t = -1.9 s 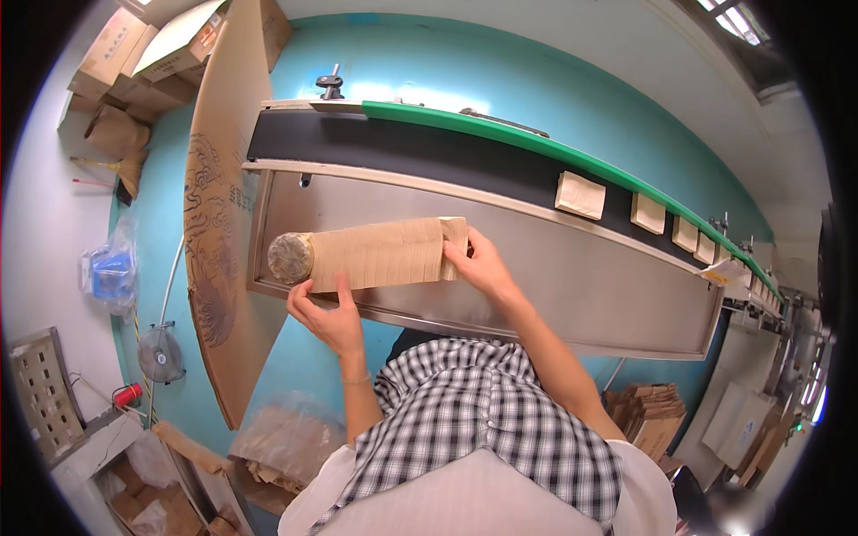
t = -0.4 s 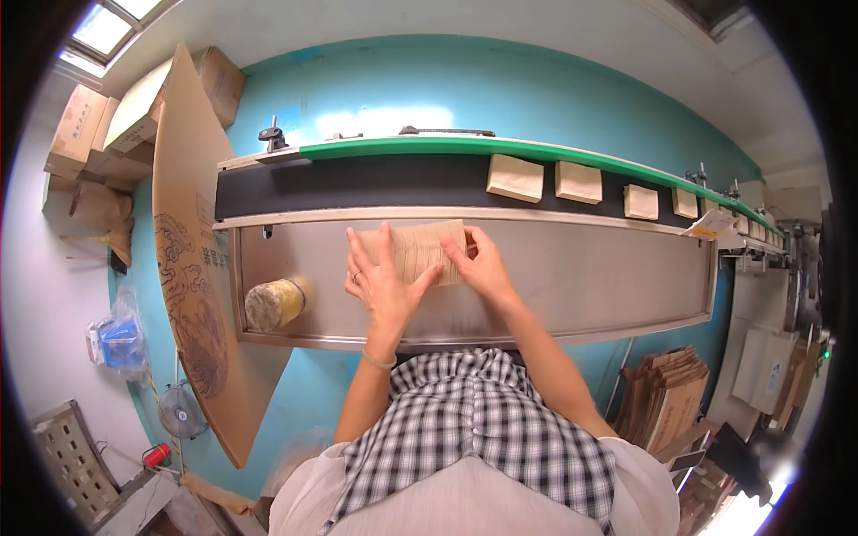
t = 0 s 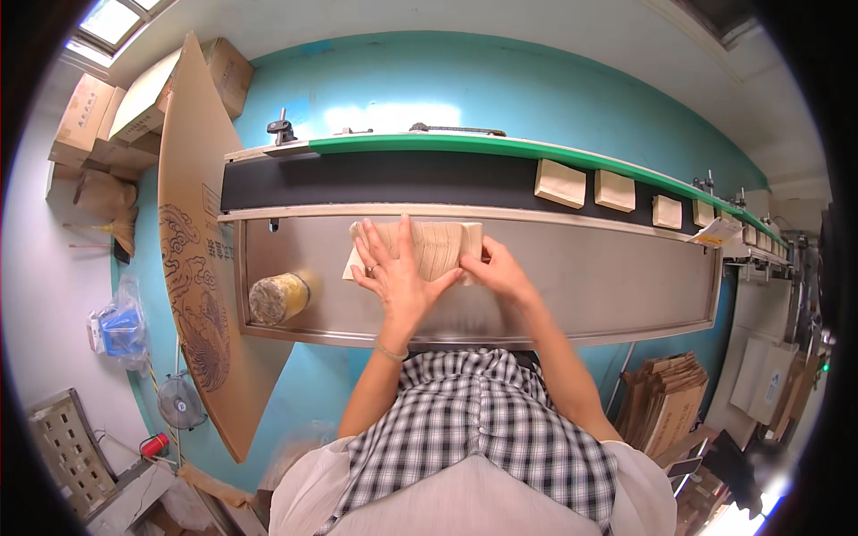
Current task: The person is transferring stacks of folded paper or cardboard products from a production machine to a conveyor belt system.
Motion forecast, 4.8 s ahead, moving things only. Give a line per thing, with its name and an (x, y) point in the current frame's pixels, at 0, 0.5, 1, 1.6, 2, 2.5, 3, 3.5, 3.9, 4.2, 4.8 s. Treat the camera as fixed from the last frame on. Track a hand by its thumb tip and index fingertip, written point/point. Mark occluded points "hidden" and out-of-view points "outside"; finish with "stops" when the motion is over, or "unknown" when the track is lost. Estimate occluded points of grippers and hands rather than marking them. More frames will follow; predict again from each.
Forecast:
short row of folded brown tissues: (413, 251) (411, 250) (404, 250) (408, 250) (412, 248) (439, 242) (442, 244) (433, 241) (441, 239) (436, 241) (434, 244)
small stack of folded tissues: (471, 251) (653, 197) (653, 197) (653, 197) (653, 197) (653, 197) (653, 197) hidden hidden hidden hidden
small stack of folded tissues: hidden (466, 247) (495, 172) (597, 181) (619, 187) (668, 191) (668, 191) (668, 191) (668, 191) hidden hidden
small stack of folded tissues: hidden hidden hidden hidden hidden (497, 229) (634, 187) stops
small stack of folded tissues: hidden hidden hidden hidden hidden hidden hidden (531, 184) (585, 174) stops
small stack of folded tissues: hidden hidden hidden hidden hidden hidden hidden hidden (508, 218) (512, 212) (702, 197)
left hand: (458, 273)/(405, 217) (454, 264)/(402, 217) (435, 264)/(395, 217) (438, 262)/(399, 215) (441, 260)/(405, 213) (473, 261)/(425, 212) (465, 260)/(429, 212) (459, 261)/(427, 210) (471, 255)/(422, 207) (467, 263)/(419, 207) (458, 260)/(409, 212)
right hand: (464, 249)/(462, 244) (459, 234)/(453, 238) (500, 194)/(497, 198) (587, 193)/(597, 185) (594, 201)/(609, 184) (476, 232)/(469, 239) (486, 223)/(483, 225) (517, 201)/(509, 202) (470, 227)/(467, 225) (491, 228)/(486, 225) (470, 243)/(466, 239)

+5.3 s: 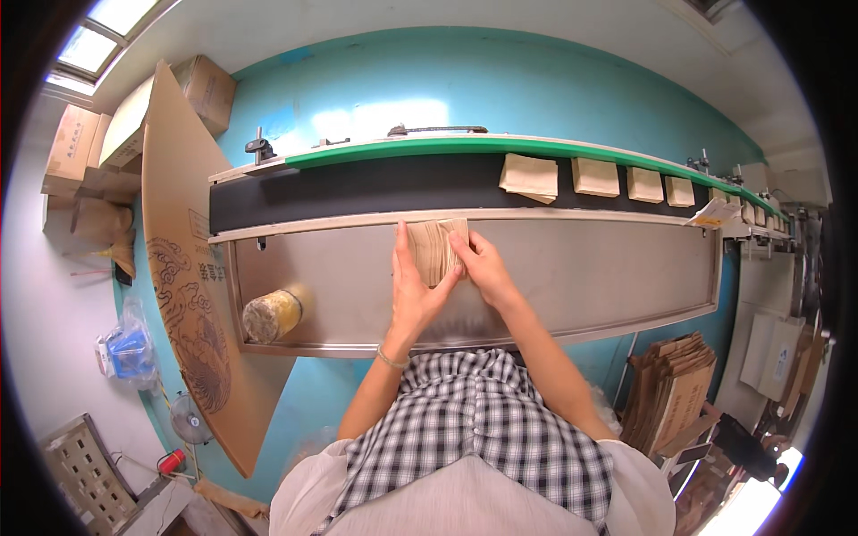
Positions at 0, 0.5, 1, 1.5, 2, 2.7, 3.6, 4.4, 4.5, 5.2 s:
short row of folded brown tissues: (434, 251) (422, 250) (443, 251) (437, 253) (441, 252) (437, 251) (442, 252) (472, 193) (475, 183) (550, 182)
small stack of folded tissues: hidden hidden hidden (471, 249) (544, 174) stops
small stack of folded tissues: hidden hidden hidden hidden hidden (505, 176) (629, 181) stops
small stack of folded tissues: hidden hidden hidden hidden hidden hidden (463, 245) (538, 174) (538, 174) (599, 179)
left hand: (455, 268)/(397, 223) (448, 274)/(390, 226) (466, 274)/(415, 220) (458, 270)/(399, 223) (453, 261)/(406, 227) (454, 266)/(420, 231) (462, 262)/(434, 231) (461, 277)/(444, 246) (460, 280)/(444, 249) (476, 381)/(486, 353)
right hand: (453, 235)/(446, 235) (477, 231)/(476, 236) (496, 234)/(496, 234) (470, 241)/(459, 247) (496, 213)/(491, 216) (508, 189)/(504, 184) (461, 237)/(456, 239) (478, 210)/(477, 214) (487, 203)/(485, 206) (598, 184)/(604, 181)

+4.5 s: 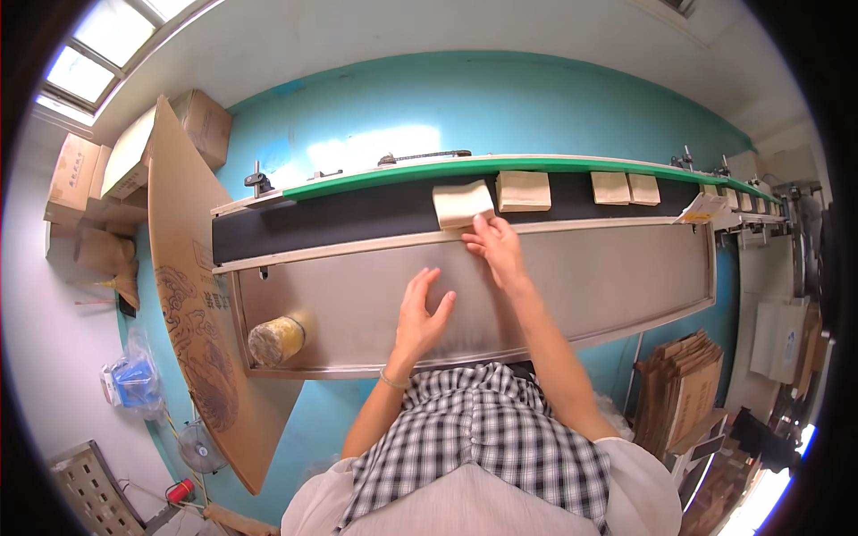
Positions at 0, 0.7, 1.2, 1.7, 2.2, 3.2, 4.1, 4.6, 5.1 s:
short row of folded brown tissues: (463, 205) (536, 198) (536, 198) (609, 200) (477, 280) (504, 196) (504, 196) hidden hidden
small stack of folded tissues: (523, 192) (583, 190) (484, 249) (447, 194) (500, 188) (500, 188) (500, 188) hidden hidden
left hand: (453, 298)/(436, 270) (475, 394)/(483, 366) (467, 258)/(448, 233) (435, 189)/(407, 184) (474, 291)/(451, 242) (418, 306)/(416, 298) unknown
right hand: (474, 223)/(474, 227) (583, 195)/(589, 191) (501, 253)/(510, 228) (609, 202)/(613, 196) (489, 286)/(491, 269) (477, 252)/(494, 230) outside/(243, 512) outside (450, 384)/(427, 374)

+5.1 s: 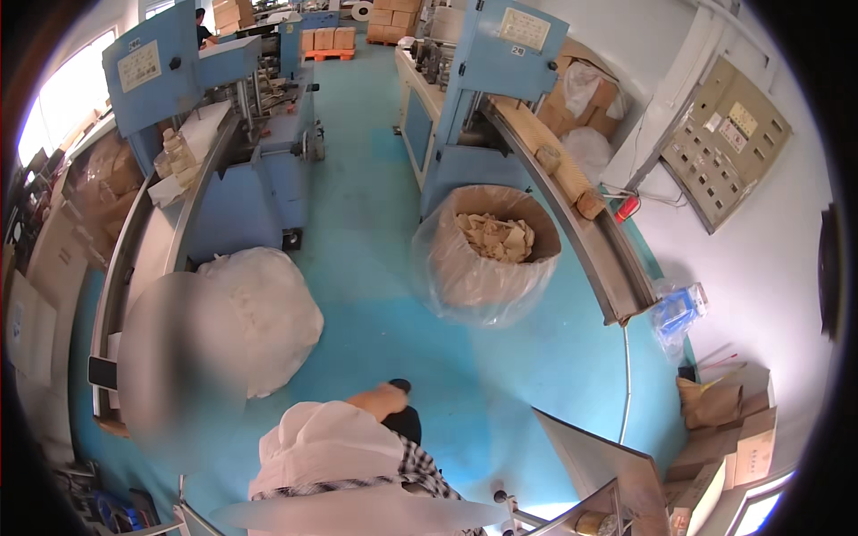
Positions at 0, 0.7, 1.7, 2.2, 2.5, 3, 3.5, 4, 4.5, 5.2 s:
long row of folded brown tissues: (547, 145) (547, 145) (547, 145) (566, 147) (561, 147) (546, 166) (545, 168) (545, 170) (569, 188) (598, 224)
left hand: (397, 406)/(396, 405) (346, 376)/(363, 382) (544, 172)/(548, 156) (564, 193)/(575, 178) (564, 196)/(575, 184) (530, 125)/(519, 116) (523, 121)/(511, 117) (523, 122)/(512, 117) (551, 149)/(535, 137) (582, 204)/(579, 180)
right hand: (442, 480)/(455, 472) (445, 401)/(441, 419) (575, 224)/(575, 217) (586, 199)/(599, 188) (577, 205)/(580, 201) (573, 201)/(572, 208) (574, 200)/(573, 206) (571, 202)/(571, 208) (598, 232)/(597, 238) (618, 281)/(647, 288)

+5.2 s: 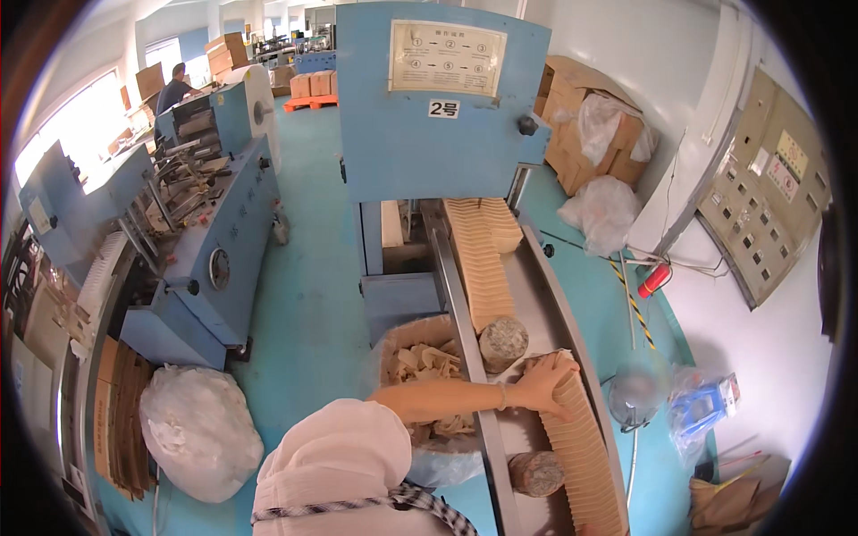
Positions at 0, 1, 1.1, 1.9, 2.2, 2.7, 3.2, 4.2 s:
long row of folded brown tissues: (583, 449) (583, 457) (584, 457) (584, 464) (598, 478) hidden hidden hidden
left hand: (565, 419)/(575, 367) (536, 351)/(530, 351) (533, 349)/(526, 349) (544, 431)/(577, 398) (557, 435)/(592, 401) outside unknown
right hand: (584, 525)/(626, 529) outside outside (575, 514)/(616, 512) (580, 532)/(617, 535) unknown

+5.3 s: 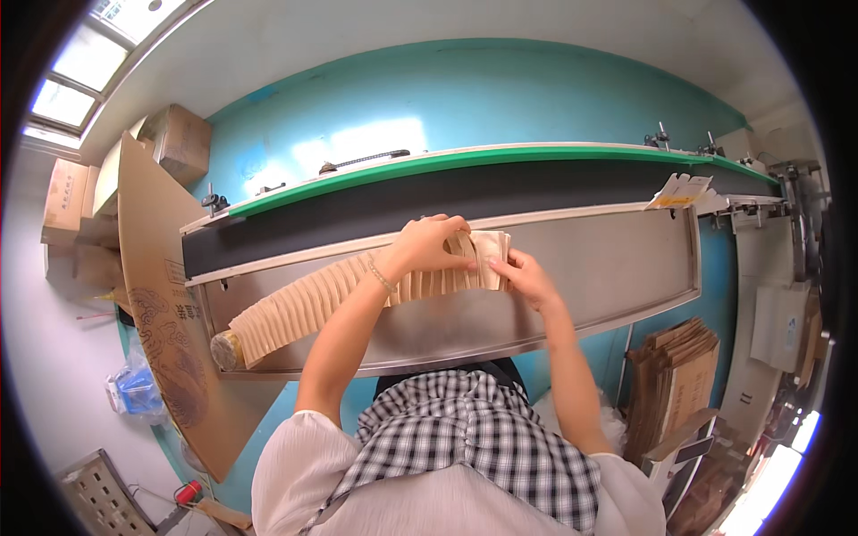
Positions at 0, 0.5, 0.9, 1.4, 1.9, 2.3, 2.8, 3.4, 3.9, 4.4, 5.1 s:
long row of folded brown tissues: (362, 284) (350, 289) (347, 288) (343, 290) (343, 290) (336, 289) (335, 292) (328, 292) (326, 295) (325, 292) (320, 298)
small stack of folded tissues: (493, 257) (535, 175) (535, 175) (535, 175) (535, 175) (535, 175) (535, 175) hidden hidden hidden hidden
small stack of folded tissues: hidden (456, 249) (448, 246) (543, 175) (543, 175) (543, 175) (543, 175) (543, 175) (543, 175) hidden hidden
small stack of folded tissues: hidden hidden hidden hidden (421, 252) (422, 258) (548, 186) stops
small stack of folded tissues: hidden hidden hidden hidden hidden hidden (457, 255) (505, 182) stops
small stack of folded tissues: hidden hidden hidden hidden hidden hidden hidden hidden (446, 256) (479, 194) (548, 179)
left hand: (474, 268)/(463, 232) (457, 280)/(458, 229) (460, 274)/(458, 228) (456, 273)/(450, 229) (457, 274)/(450, 230) (446, 279)/(445, 232) (439, 283)/(435, 235) (436, 278)/(428, 237) (431, 286)/(430, 232) (431, 281)/(424, 238) (420, 287)/(414, 240)
right hand: (492, 259)/(488, 260) (466, 242)/(469, 238) (475, 243)/(467, 253) (476, 233)/(477, 233) (469, 232)/(469, 235) (465, 251)/(464, 250) (452, 248)/(455, 245) (467, 229)/(487, 213) (436, 251)/(450, 250) (481, 207)/(477, 212) (449, 227)/(449, 230)

